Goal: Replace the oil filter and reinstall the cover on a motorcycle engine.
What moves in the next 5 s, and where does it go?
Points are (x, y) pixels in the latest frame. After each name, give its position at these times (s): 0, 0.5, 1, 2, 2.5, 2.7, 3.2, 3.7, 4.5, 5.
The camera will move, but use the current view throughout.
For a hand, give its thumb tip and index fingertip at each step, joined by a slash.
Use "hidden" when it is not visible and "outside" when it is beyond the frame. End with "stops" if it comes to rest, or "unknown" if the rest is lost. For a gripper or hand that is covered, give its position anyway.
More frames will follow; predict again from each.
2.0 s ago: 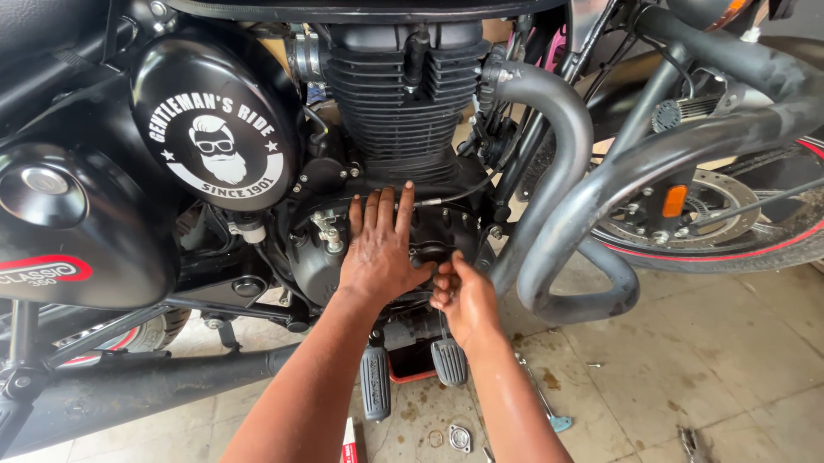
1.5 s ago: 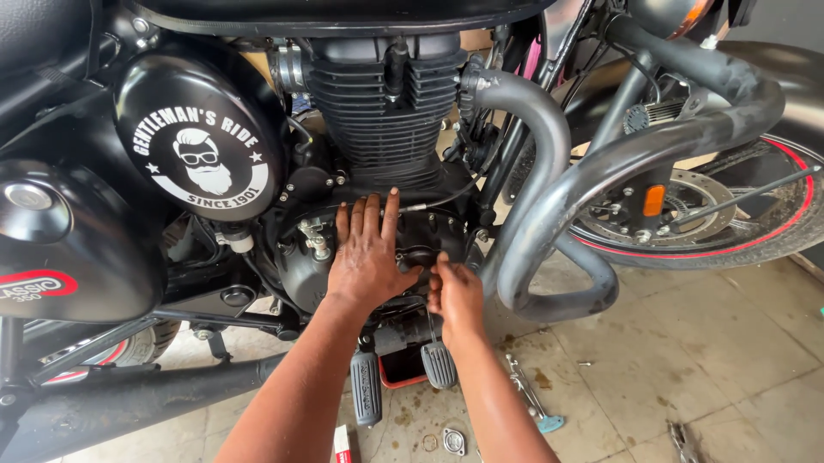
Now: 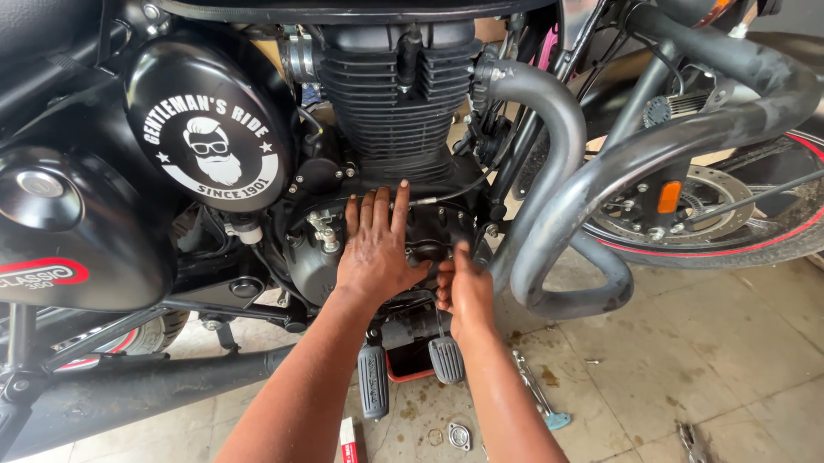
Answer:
left hand: (426, 268)/(398, 180) (426, 268)/(398, 180) (426, 265)/(397, 178) (427, 266)/(398, 179) (426, 267)/(397, 179) (427, 265)/(397, 178) (426, 264)/(398, 176) (429, 261)/(400, 176) (427, 271)/(394, 184) (395, 264)/(421, 273)
right hand: (460, 247)/(444, 268) (457, 245)/(444, 266) (457, 241)/(444, 265) (453, 243)/(441, 264) (453, 243)/(443, 265) (447, 243)/(443, 263) (447, 237)/(448, 257) (482, 282)/(484, 308) (491, 412)/(498, 419) (431, 283)/(433, 271)

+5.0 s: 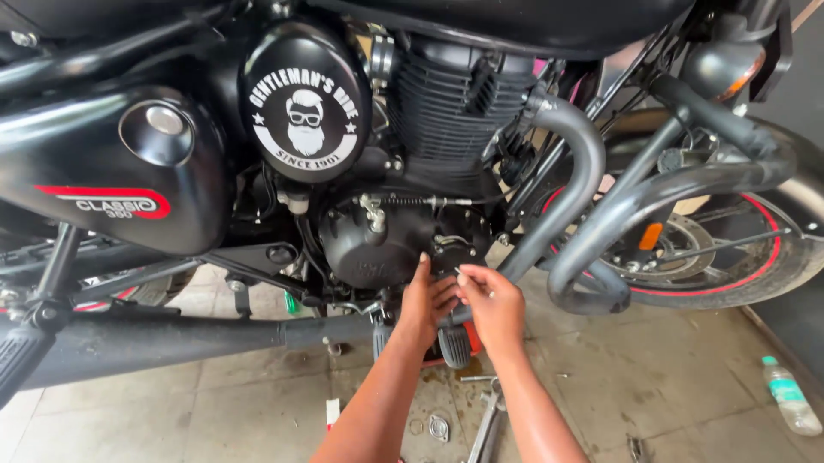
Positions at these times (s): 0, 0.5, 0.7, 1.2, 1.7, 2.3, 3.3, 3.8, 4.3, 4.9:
small silver cover bolt: (460, 273) (438, 253) (438, 252) (444, 246) (445, 246) (443, 243) (433, 245) (444, 241) stops
left hand: (427, 258)/(445, 271) (431, 258)/(444, 267) (432, 259)/(444, 267) (433, 260)/(444, 266) (434, 265)/(443, 277) (435, 353)/(429, 347) (433, 342)/(424, 345) stops
right hand: (461, 278)/(462, 268) (439, 259)/(445, 251) (439, 255)/(448, 252) (442, 244)/(439, 263) (445, 245)/(437, 265) (442, 241)/(435, 263) (430, 245)/(434, 268) (443, 239)/(436, 264) (441, 241)/(436, 264) (440, 241)/(442, 267)

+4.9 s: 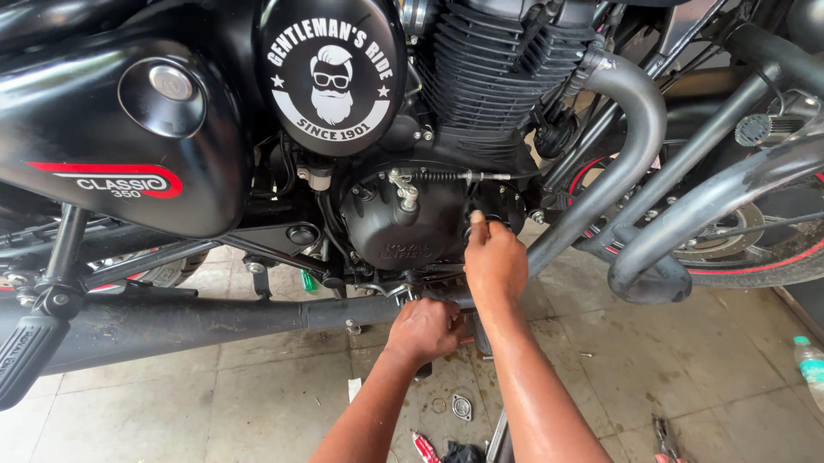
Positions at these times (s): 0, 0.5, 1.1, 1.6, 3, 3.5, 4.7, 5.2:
small silver cover bolt: hidden hidden hidden hidden hidden (483, 265) (472, 253) (469, 251)
right hand: (473, 214)/(475, 244) (470, 220)/(477, 240) (475, 218)/(484, 236) (473, 216)/(482, 236) (518, 397)/(523, 402) (488, 272)/(493, 264) (465, 256)/(471, 263) (465, 254)/(474, 263)

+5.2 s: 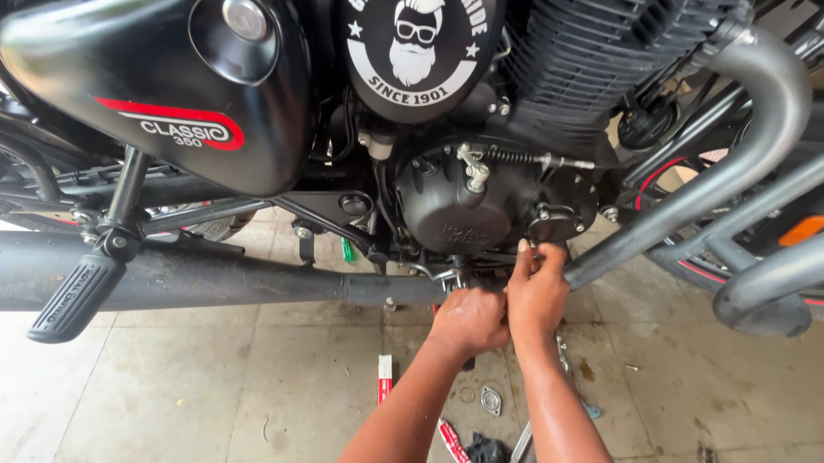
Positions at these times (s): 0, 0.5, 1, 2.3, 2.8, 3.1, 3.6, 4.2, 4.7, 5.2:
black cloth rag: (487, 449) (487, 449) (487, 449) (487, 449) (481, 458) (577, 425) (526, 268) (528, 271) (569, 258) (531, 270)
right hand: (521, 244)/(529, 255) (522, 243)/(524, 259) (522, 244)/(530, 250) (562, 381)/(554, 387) outside/(502, 461) (584, 411)/(582, 403) (527, 257)/(534, 247) (501, 259)/(519, 248) (536, 248)/(538, 248) (527, 257)/(517, 257)

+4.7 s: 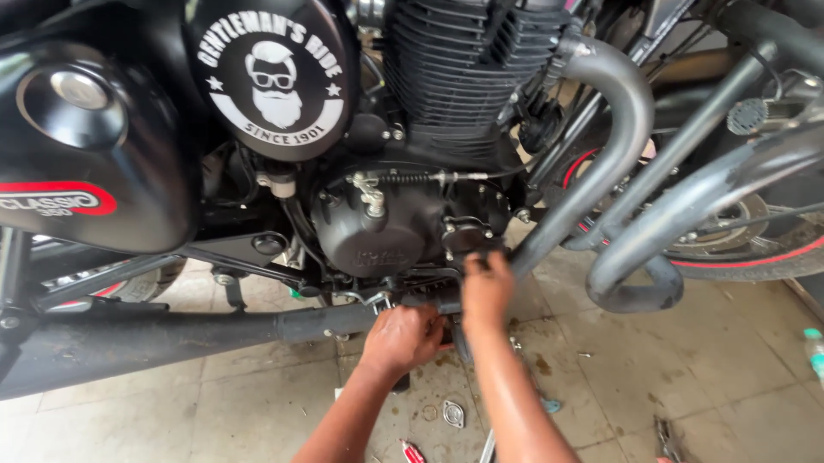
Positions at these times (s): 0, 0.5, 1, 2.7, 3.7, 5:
black cloth rag: (478, 261) (457, 276) (457, 274) hidden hidden hidden
left hand: (441, 322)/(432, 324) (450, 326)/(436, 328) (449, 317)/(438, 322) (451, 324)/(440, 324) (466, 278)/(485, 294) (472, 270)/(478, 282)

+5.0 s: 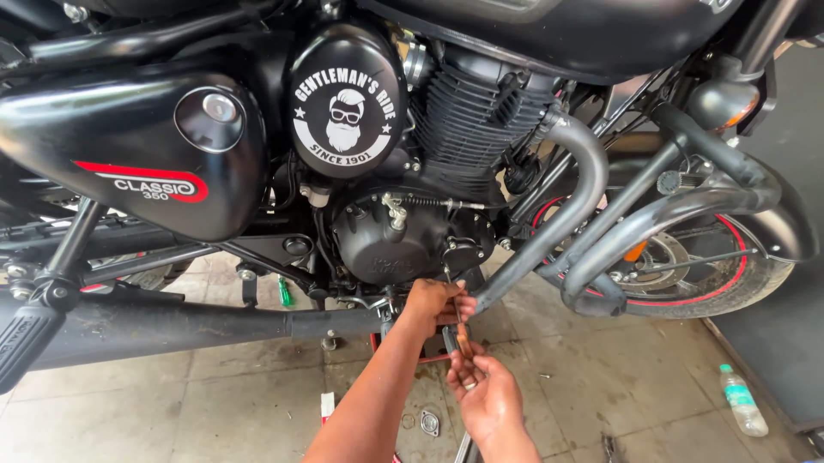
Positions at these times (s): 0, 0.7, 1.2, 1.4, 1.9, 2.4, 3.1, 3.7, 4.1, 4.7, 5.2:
right hand: (477, 357)/(471, 348) (477, 358)/(471, 361) (478, 358)/(472, 353) (468, 355)/(461, 352) (471, 353)/(461, 359) (469, 351)/(455, 355) (472, 351)/(461, 360) (468, 351)/(458, 354) (471, 353)/(457, 359) stops

